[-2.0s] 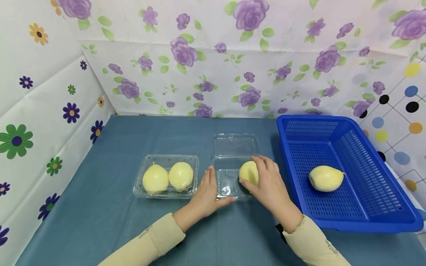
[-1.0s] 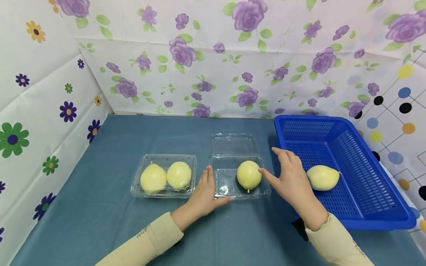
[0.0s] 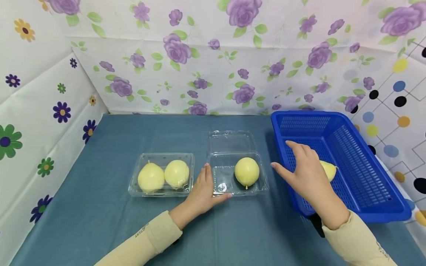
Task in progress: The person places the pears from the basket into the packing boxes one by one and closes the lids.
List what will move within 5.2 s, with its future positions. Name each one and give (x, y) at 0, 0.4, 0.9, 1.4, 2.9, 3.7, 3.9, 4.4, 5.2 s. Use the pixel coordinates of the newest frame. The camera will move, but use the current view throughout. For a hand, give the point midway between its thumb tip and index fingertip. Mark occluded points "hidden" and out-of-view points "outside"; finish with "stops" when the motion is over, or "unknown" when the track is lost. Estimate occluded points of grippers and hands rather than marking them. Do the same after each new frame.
right hand: (276, 153) (288, 148) (299, 142) (302, 145) (317, 163) (314, 168) stops

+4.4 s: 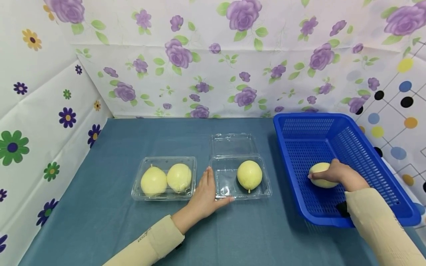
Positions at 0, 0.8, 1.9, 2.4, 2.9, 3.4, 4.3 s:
oval yellow pear: (326, 175) (325, 176) (320, 168) (317, 165) (315, 163) (311, 161) (298, 158)
right hand: (318, 169) (318, 171) (314, 164) (312, 160) (310, 158) (304, 156) (292, 156)

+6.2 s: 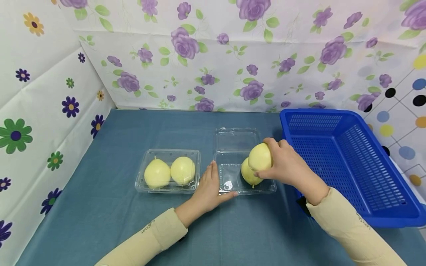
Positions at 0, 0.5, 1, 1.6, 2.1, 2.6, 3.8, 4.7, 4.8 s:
oval yellow pear: (261, 159) (252, 162) (244, 166) (235, 170) (233, 171) stops
right hand: (256, 156) (248, 158) (239, 164) (231, 168) (228, 168) (226, 170) (225, 170) (243, 149) (245, 147)

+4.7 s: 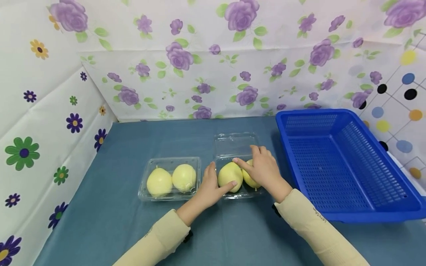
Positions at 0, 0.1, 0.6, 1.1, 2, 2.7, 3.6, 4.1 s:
left hand: (222, 169) (221, 166) (213, 150) (213, 146) (215, 143) (213, 142) stops
right hand: (240, 152) (242, 151) (254, 140) unknown

